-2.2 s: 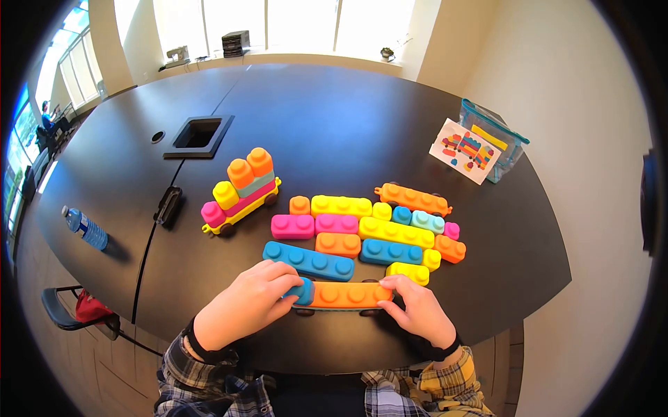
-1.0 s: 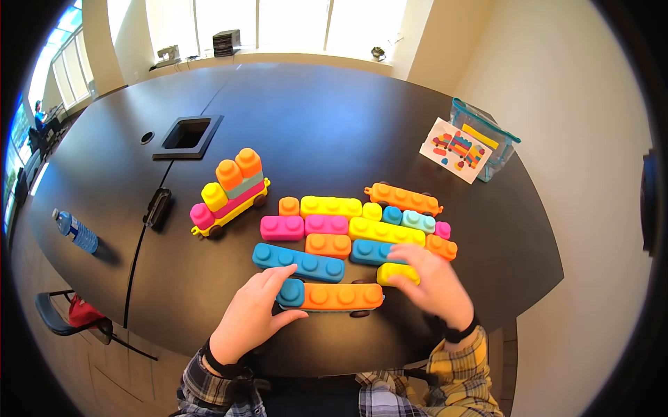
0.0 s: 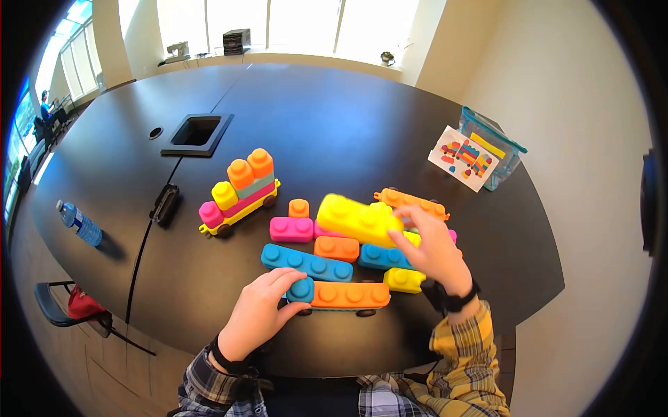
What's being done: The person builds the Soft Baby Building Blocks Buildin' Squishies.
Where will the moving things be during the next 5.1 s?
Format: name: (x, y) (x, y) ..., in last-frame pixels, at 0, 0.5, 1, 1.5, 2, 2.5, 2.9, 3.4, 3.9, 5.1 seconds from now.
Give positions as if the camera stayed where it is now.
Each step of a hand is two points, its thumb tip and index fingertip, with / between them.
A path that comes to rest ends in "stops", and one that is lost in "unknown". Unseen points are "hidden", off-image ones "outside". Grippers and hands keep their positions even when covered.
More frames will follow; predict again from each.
yellow three-stud block: (359, 220) (357, 291) (355, 292) (356, 292) (356, 293) (355, 292) (358, 292) (362, 292) (365, 293) (346, 303)
pink two-stud block: (291, 229) (291, 229) (291, 229) (291, 229) (291, 229) (290, 229) (308, 279) stops
pink two-stud block: (324, 230) (324, 230) (324, 230) (324, 230) (324, 230) (324, 230) (324, 230) (324, 230) (324, 230) (371, 287)
left hand: (307, 304)/(302, 275) (304, 302)/(304, 273) (307, 305)/(304, 274) (303, 303)/(301, 272) (290, 269)/(295, 250) (284, 237)/(282, 217) (299, 295)/(299, 257) (302, 299)/(307, 269) (304, 298)/(298, 264) (303, 295)/(295, 262)
right hand: (390, 230)/(396, 214) (381, 298)/(382, 276) (366, 304)/(363, 276) (378, 302)/(382, 274) (379, 300)/(382, 275) (378, 300)/(381, 275) (378, 300)/(381, 275) (377, 301)/(379, 277) (376, 251)/(376, 231) (380, 293)/(382, 269)

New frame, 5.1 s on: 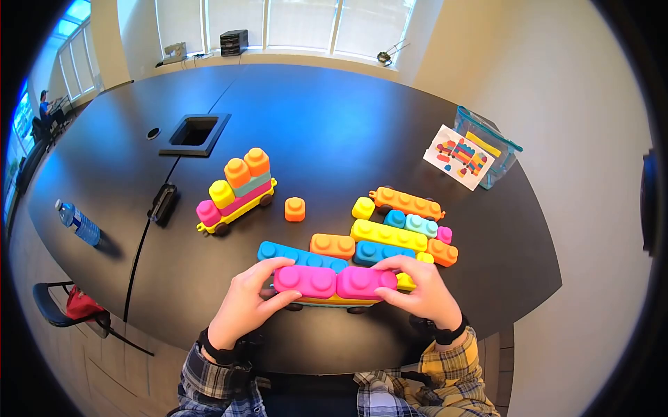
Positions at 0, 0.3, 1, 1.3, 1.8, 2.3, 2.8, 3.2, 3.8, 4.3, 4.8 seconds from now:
pink two-stud block: (305, 280) (306, 280) (307, 280) (308, 280) (308, 280) (308, 280) (309, 284) (309, 284) (309, 284) (310, 293) (311, 291)
pink two-stud block: (366, 283) (366, 284) (367, 284) (367, 284) (367, 283) (368, 283) (367, 287) (367, 287) (367, 287) (362, 296) (361, 294)
blue four-stud block: (303, 256) (303, 256) (303, 256) (303, 256) (303, 256) (303, 256) (303, 256) (301, 254) (344, 268) (340, 274) (341, 274)
left hand: (300, 291)/(291, 259) (297, 291)/(291, 259) (298, 291)/(290, 260) (299, 291)/(292, 260) (298, 291)/(291, 259) (303, 288)/(291, 259) (262, 268)/(262, 231) (263, 261)/(268, 236) (289, 274)/(290, 236) (291, 281)/(286, 245) (292, 282)/(290, 247)
right hand: (376, 289)/(378, 265) (366, 294)/(365, 267) (373, 293)/(378, 264) (373, 294)/(377, 266) (414, 251)/(420, 238) (405, 259)/(411, 248) (404, 261)/(410, 249) (406, 259)/(410, 247) (379, 286)/(384, 246) (375, 287)/(379, 256) (375, 286)/(375, 260)

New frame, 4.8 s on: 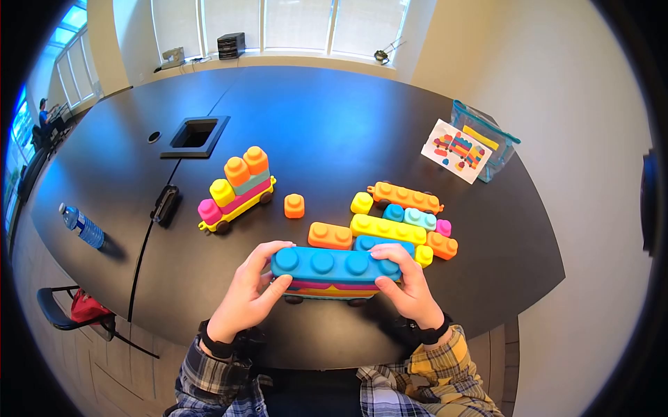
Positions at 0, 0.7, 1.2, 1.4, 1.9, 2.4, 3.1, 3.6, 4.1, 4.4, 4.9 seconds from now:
teal toy wagon with stacked blocks: (331, 294) (330, 293) (329, 292) (328, 293) (328, 293) (329, 291) (325, 174) (326, 182) stops
yellow three-stud block: (336, 292) (337, 290) (335, 290) (334, 289) (334, 291) (334, 289) (332, 167) (333, 176) stops
pink two-stud block: (309, 285) (304, 285) (304, 284) (303, 285) (304, 286) (302, 285) (304, 157) (306, 164) stops
pink two-stud block: (359, 287) (358, 287) (357, 287) (355, 287) (356, 288) (358, 287) (349, 157) (349, 166) stops
blue four-stud block: (336, 265) (336, 266) (334, 265) (334, 267) (336, 267) (336, 267) (328, 139) (330, 146) stops
orange single-stud block: (294, 205) (294, 205) (291, 201) (275, 231) (286, 257) (286, 256) (293, 127) (297, 133) stops
yellow toy wagon with stepped blocks: (238, 192) (238, 192) (238, 192) (238, 192) (238, 192) (238, 192) (238, 192) (238, 192) (252, 187) (256, 190) (242, 199)
left hand: (290, 276)/(288, 241) (279, 215)/(285, 202) (292, 208)/(291, 187) (279, 246)/(281, 207) (289, 276)/(296, 235) (288, 291)/(288, 252) (292, 162)/(283, 145) (295, 169)/(287, 149) (246, 178)/(254, 154) (250, 180)/(259, 157) (293, 241)/(292, 215)
right hand: (372, 278)/(372, 253) (373, 279)/(374, 253) (372, 279)/(375, 251) (371, 279)/(374, 251) (371, 279)/(375, 251) (371, 292)/(373, 262) (356, 165)/(361, 146) (359, 179)/(361, 161) (360, 179)/(363, 161) (359, 180)/(363, 161) (403, 204)/(403, 187)

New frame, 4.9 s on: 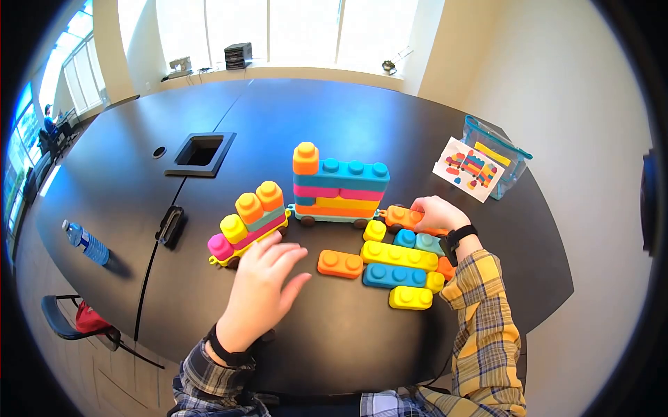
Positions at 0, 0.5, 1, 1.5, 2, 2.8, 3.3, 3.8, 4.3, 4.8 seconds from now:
orange wheeled wagon base: (411, 220) (409, 224) (326, 322) (342, 319) (342, 317) (340, 317) (341, 329) (341, 326) (345, 326) (348, 326)
blue three-stud block: (395, 276) (395, 276) (395, 276) (395, 276) (395, 276) (401, 269) (332, 316) (332, 313) stops
left hand: (302, 274)/(301, 248) (307, 307)/(304, 278) (307, 334)/(311, 298) (306, 331)/(311, 295) (307, 330)/(312, 293) (294, 317)/(292, 275) (311, 325)/(315, 297) (311, 321)/(314, 298) (316, 322)/(318, 295) (312, 320)/(316, 301)
right hand: (415, 228)/(415, 209) (416, 234)/(413, 207) (340, 328)/(334, 304) (371, 325)/(366, 301) (378, 319)/(375, 301) (426, 275)/(433, 262) (361, 323)/(366, 305) (359, 318)/(365, 303) (363, 320)/(368, 302) (410, 265)/(416, 250)

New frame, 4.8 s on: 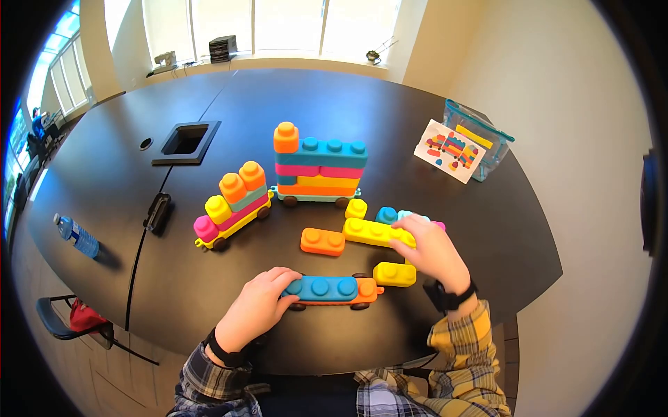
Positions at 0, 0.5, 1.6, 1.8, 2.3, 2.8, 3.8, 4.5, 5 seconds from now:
orange wheeled wagon base: (332, 301) (334, 302) (328, 301) (328, 301) (328, 301) (328, 299) (316, 300) (316, 300) (326, 298)
blue three-stud block: (320, 288) (321, 288) (318, 288) (317, 288) (316, 287) (318, 284) (342, 282) (337, 287) (337, 285)
yellow single-stud block: (356, 210) (356, 209) (365, 286) (365, 286) (366, 286) (368, 284) hidden hidden (363, 283)
orange two-stud block: (323, 242) (323, 242) (323, 242) (323, 242) (323, 242) (322, 241) (305, 277) (302, 281) (300, 279)
right hand: (391, 240)/(397, 226) (358, 208)/(365, 199) (366, 294)/(369, 276) (365, 294)/(368, 276) (368, 291)/(369, 271) (340, 245)/(341, 233) (322, 286)/(317, 263) (319, 287)/(312, 270) (370, 270)/(371, 246)

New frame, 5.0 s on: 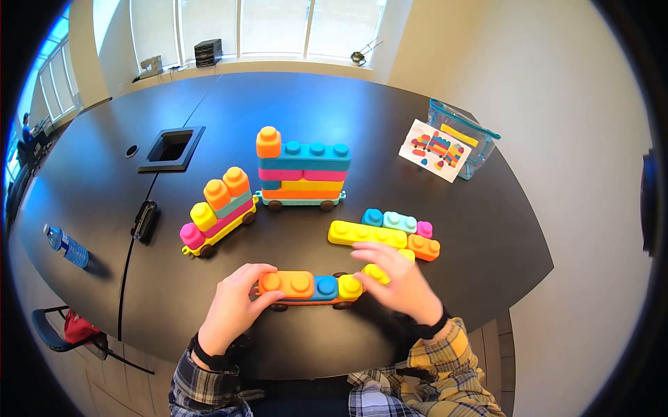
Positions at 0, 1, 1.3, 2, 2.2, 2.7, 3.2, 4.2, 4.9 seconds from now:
blue three-stud block: (324, 289) (322, 284) (321, 285) (308, 296) (310, 295) (310, 295) (307, 296) (316, 297) (297, 296)
orange two-stud block: (424, 247) (431, 238) (357, 267) (340, 279) (339, 280) (341, 280) (343, 280) (347, 284) (330, 284)
yellow two-stud block: (376, 274) (376, 274) (376, 274) (376, 274) (376, 274) (376, 274) (376, 274) (331, 261) (287, 277)
right hand: (356, 274)/(356, 249) (438, 239)/(447, 228) (373, 266)/(378, 249) (338, 287)/(335, 262) (337, 289)/(336, 263) (337, 289)/(336, 262) (391, 248)/(392, 231) (355, 261)/(356, 240) (304, 284)/(293, 256)

